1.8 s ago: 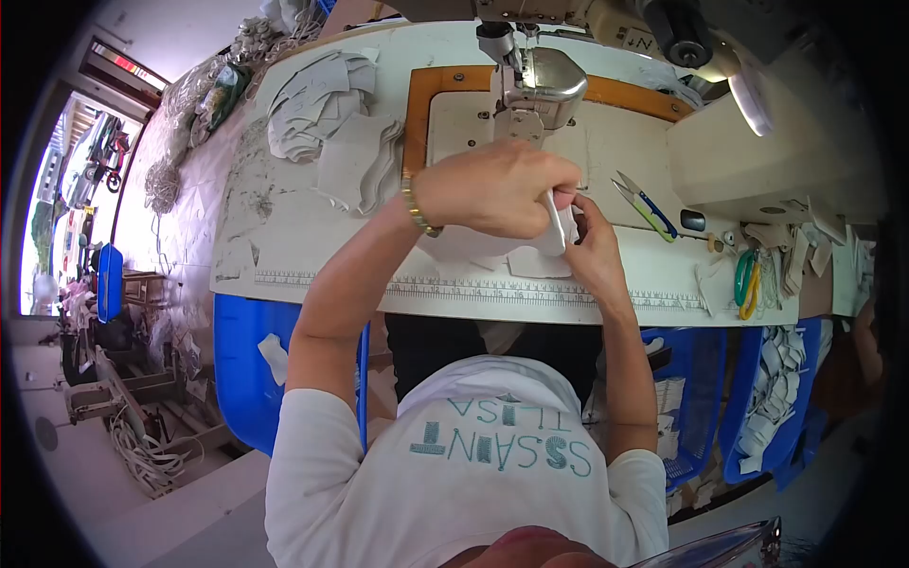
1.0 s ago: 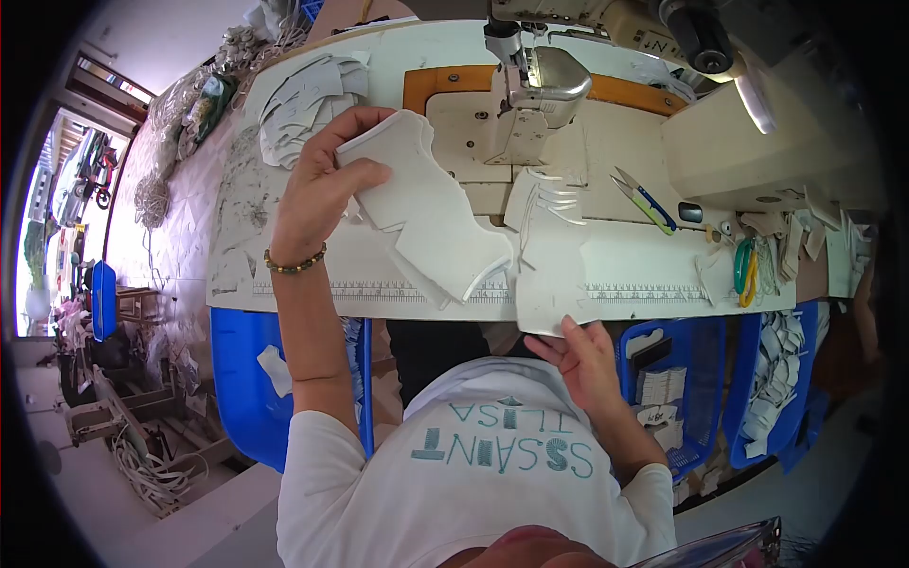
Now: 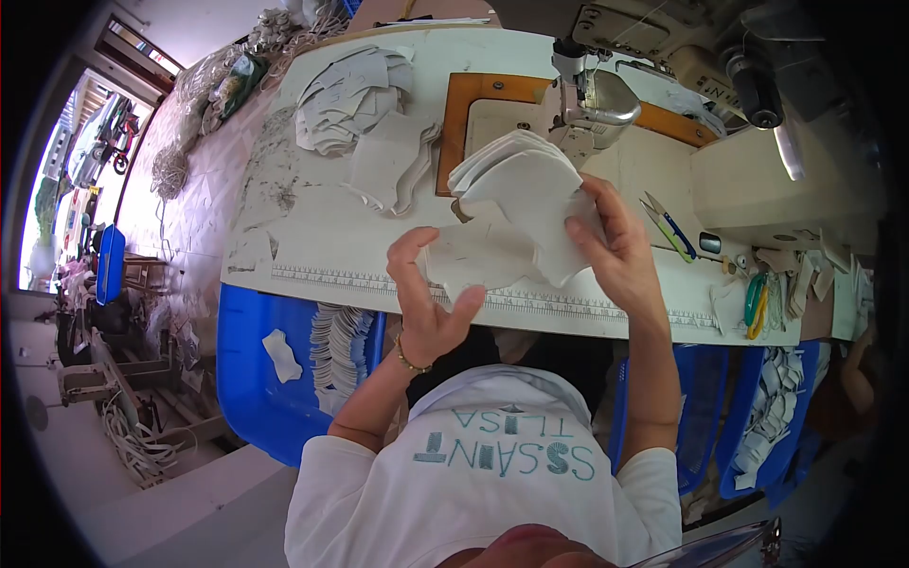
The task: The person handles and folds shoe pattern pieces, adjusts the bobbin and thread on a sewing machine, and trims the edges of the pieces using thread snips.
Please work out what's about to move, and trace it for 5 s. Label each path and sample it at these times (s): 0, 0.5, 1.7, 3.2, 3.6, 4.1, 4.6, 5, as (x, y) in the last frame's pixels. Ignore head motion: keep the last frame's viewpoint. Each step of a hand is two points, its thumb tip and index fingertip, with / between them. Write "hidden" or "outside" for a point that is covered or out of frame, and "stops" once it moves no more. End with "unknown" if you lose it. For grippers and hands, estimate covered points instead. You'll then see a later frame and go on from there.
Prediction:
stack of white shoe pattern pieces: (528, 196) (514, 252) (567, 241) stops
white shoe pattern piece: hidden hidden (526, 217) (529, 125) (529, 114) (528, 113) (525, 101) (525, 104)
left hand: (477, 288)/(431, 235) (498, 247)/(494, 227) (545, 210)/(544, 180) (565, 87)/(562, 68) (549, 109)/(541, 108) (552, 112)/(547, 107) (553, 86)/(550, 70) (526, 58)/(526, 44)
right hand: (574, 223)/(571, 186) (554, 246)/(547, 219) (569, 213)/(565, 194) (564, 136)/(542, 151) (555, 142)/(536, 161) (563, 149)/(537, 164) (579, 136)/(544, 148) (562, 171)/(536, 179)

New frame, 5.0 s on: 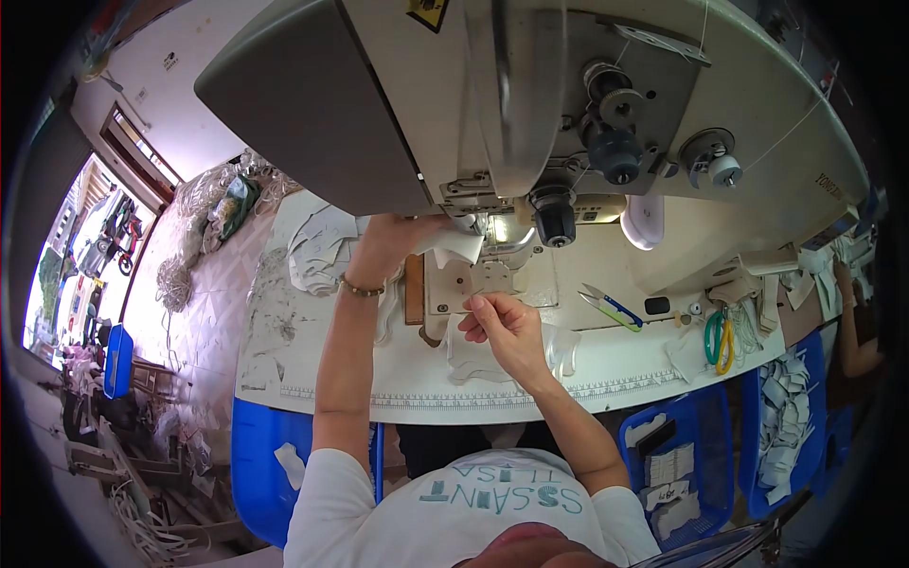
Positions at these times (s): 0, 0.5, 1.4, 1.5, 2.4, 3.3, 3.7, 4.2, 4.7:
blue and yellow thread snips: (611, 308) (611, 308) (611, 308) (611, 308) (602, 305) (526, 266) (514, 257) (515, 262) hidden
white shoe pattern piece: (454, 244) (437, 281) (460, 322) (436, 298) (454, 317) stops
left hand: (440, 215)/(440, 202) (432, 267)/(416, 245) (429, 316)/(425, 289) (410, 300)/(408, 282) (477, 276)/(463, 252) (482, 292)/(468, 262) (456, 312)/(452, 299) (446, 328)/(441, 319) (433, 333)/(428, 324)
right hand: (478, 298)/(464, 307) (486, 294)/(475, 290) (497, 306)/(505, 285) (506, 274)/(527, 240) (600, 323)/(603, 304) (535, 280)/(533, 234) (527, 278)/(522, 237) (518, 282)/(522, 245) (513, 273)/(505, 230)

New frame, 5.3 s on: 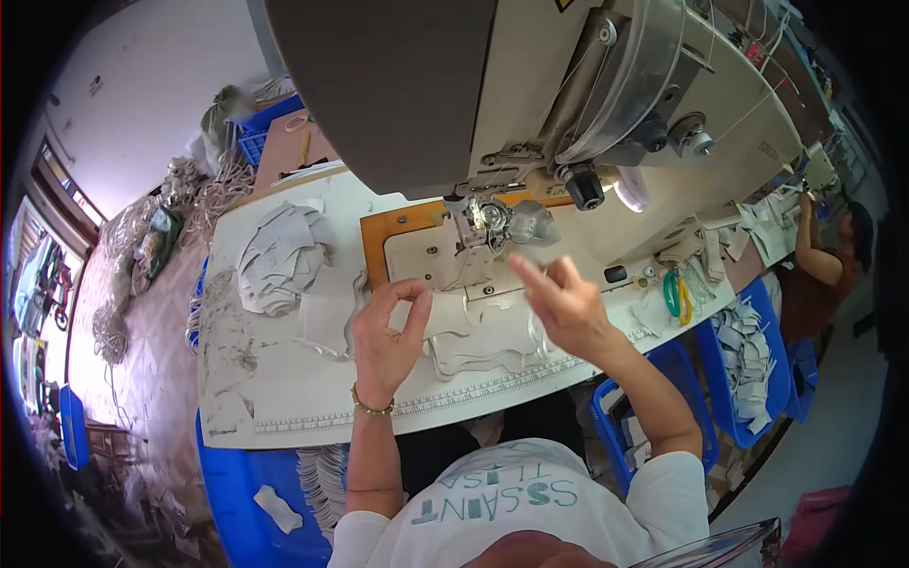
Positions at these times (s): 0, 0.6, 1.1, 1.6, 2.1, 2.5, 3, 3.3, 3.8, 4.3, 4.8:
blue and yellow thread snips: hidden (498, 228) (518, 275) (815, 208) hidden hidden hidden hidden (497, 224) (530, 305) (543, 271)
shiny metal bobbin cover: (533, 223) (533, 223) (533, 223) (533, 223) (533, 223) (533, 223) (533, 223) (533, 223) (533, 223) (533, 223) (491, 215)
white sewing thread: hidden hidden (468, 242) (481, 246) (482, 249) (495, 265) (496, 273) (524, 283) (530, 297) (486, 258) (482, 232)
left hand: (426, 298)/(420, 292) (489, 286)/(483, 282) (461, 270)/(452, 258) (474, 278)/(482, 266) (474, 282)/(483, 270) (486, 300)/(500, 290) (490, 326)/(508, 320) (531, 345)/(544, 334) (553, 352)/(560, 344) (488, 269)/(484, 258) (486, 260)/(486, 262)
right hand: (533, 292)/(511, 260) (486, 226)/(484, 201) (518, 274)/(504, 259) (821, 193)/(826, 181) (760, 191)/(762, 191) (797, 132)/(792, 130) (796, 169)/(787, 169) (792, 170)/(790, 174) (484, 238)/(487, 211) (497, 312)/(492, 300) (516, 258)/(520, 216)

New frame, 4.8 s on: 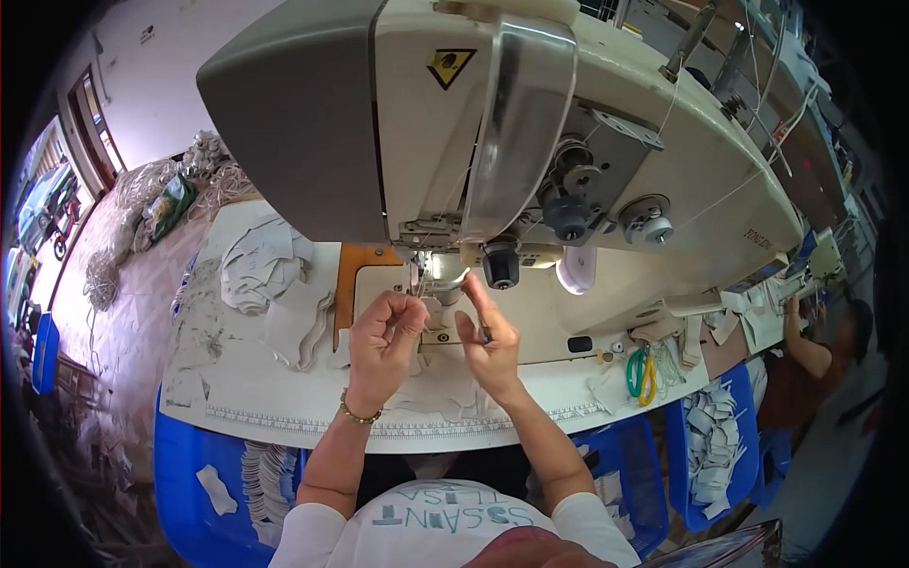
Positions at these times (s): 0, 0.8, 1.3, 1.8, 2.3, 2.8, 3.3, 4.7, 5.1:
blue and yellow thread snips: (484, 332) (499, 311) (462, 339) (444, 351) (453, 356) (464, 341) (448, 334) (452, 326) (489, 308)
white shoe pattern piece: (381, 355) (370, 350) (361, 316) (400, 346) (400, 357) (379, 348) (391, 350) (395, 288) (395, 288)
white sewing thread: (422, 285) hidden hidden (430, 306) (430, 306) hidden hidden hidden hidden
left hand: (422, 313)/(423, 314) (344, 340)/(332, 321) (373, 343)/(365, 332) (390, 351)/(361, 303) (407, 346)/(408, 338) (386, 331)/(386, 330) (399, 336)/(396, 336) (407, 276)/(409, 265) (410, 275)/(409, 267)
right hand: (461, 314)/(472, 275) (473, 288)/(456, 297) (420, 345)/(422, 339) (412, 355)/(433, 366) (433, 351)/(432, 332) (446, 347)/(456, 320) (439, 345)/(444, 320) (466, 318)/(444, 272) (493, 296)/(479, 267)

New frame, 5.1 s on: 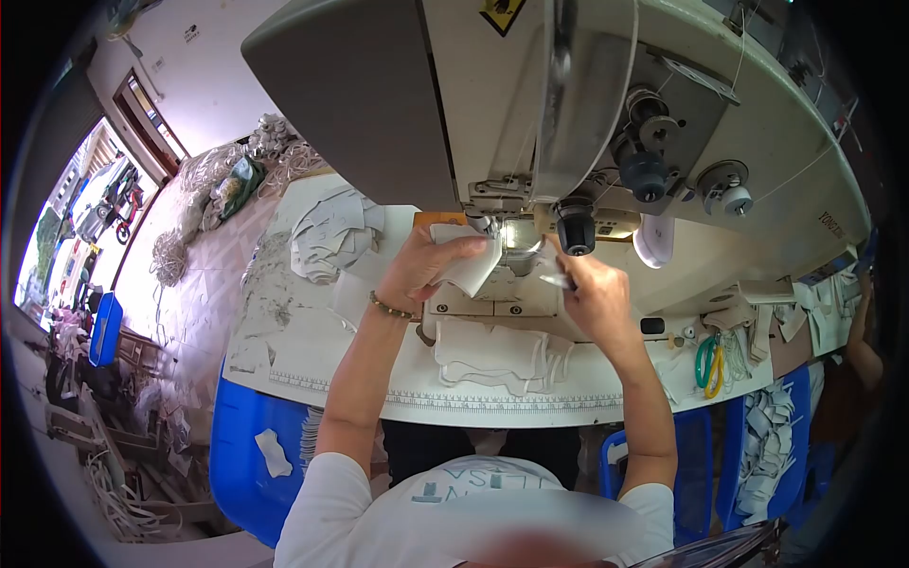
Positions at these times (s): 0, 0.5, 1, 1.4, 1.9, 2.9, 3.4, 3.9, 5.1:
blue and yellow thread snips: (562, 281) (606, 263) (601, 279) (597, 293) (546, 289) (512, 324) (557, 313) (636, 304) (442, 390)
white shoe pattern piece: (467, 257) (467, 252) (466, 253) (469, 254) (468, 253) (464, 240) (455, 238) (424, 246) (387, 296)
metal swing-arm sewing guide: (614, 224) (614, 224) (614, 224) (614, 224) (530, 230) stops
left hand: (482, 243)/(482, 235) (482, 238)/(481, 226) (482, 238)/(484, 225) (477, 244)/(477, 235) (475, 245)/(480, 235) (470, 228)/(474, 222) (426, 215)/(450, 214) (424, 234)/(417, 224) (368, 301)/(362, 281)
right hand: (567, 268)/(554, 237) (601, 258)/(606, 242) (543, 265)/(536, 234) (578, 292)/(589, 273) (551, 287)/(557, 238) (513, 308)/(508, 270) (534, 305)/(556, 294) (634, 306)/(647, 284) (447, 361)/(434, 347)

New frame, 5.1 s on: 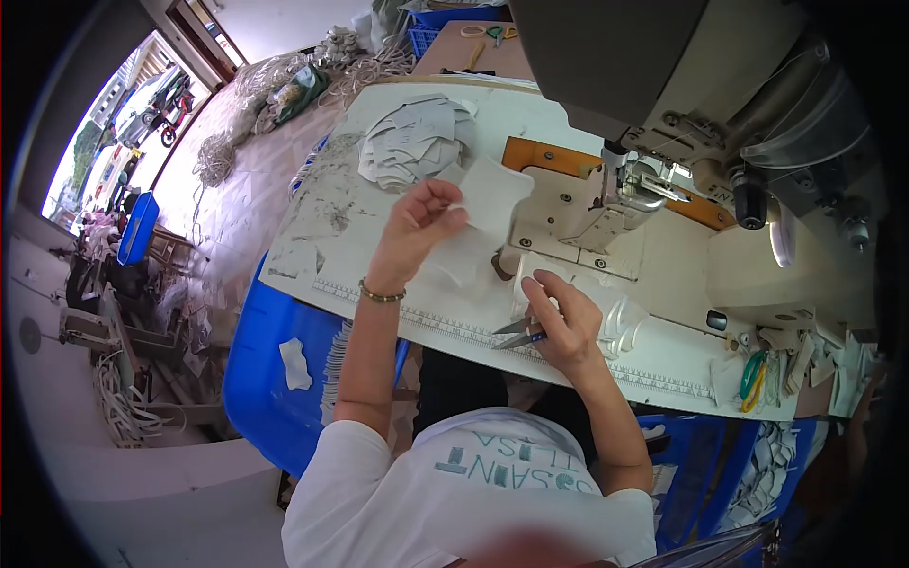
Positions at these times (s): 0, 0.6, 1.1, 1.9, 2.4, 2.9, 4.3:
blue and yellow thread snips: (524, 334) (625, 310) (619, 281) (660, 339) (648, 421) (627, 310) (638, 312)
white shoe pattern piece: (480, 216) (460, 204) stops
left hand: (462, 217)/(458, 193) (516, 224)/(505, 197) (558, 296)/(559, 261) (587, 326)/(589, 281) (589, 306)/(589, 287) (573, 267)/(567, 266) (563, 298)/(564, 263)
right hand: (535, 302)/(530, 284) (620, 312)/(623, 288) (616, 287)/(616, 277) (669, 348)/(668, 337) (648, 427)/(654, 408) (625, 313)/(624, 298) (635, 314)/(644, 313)

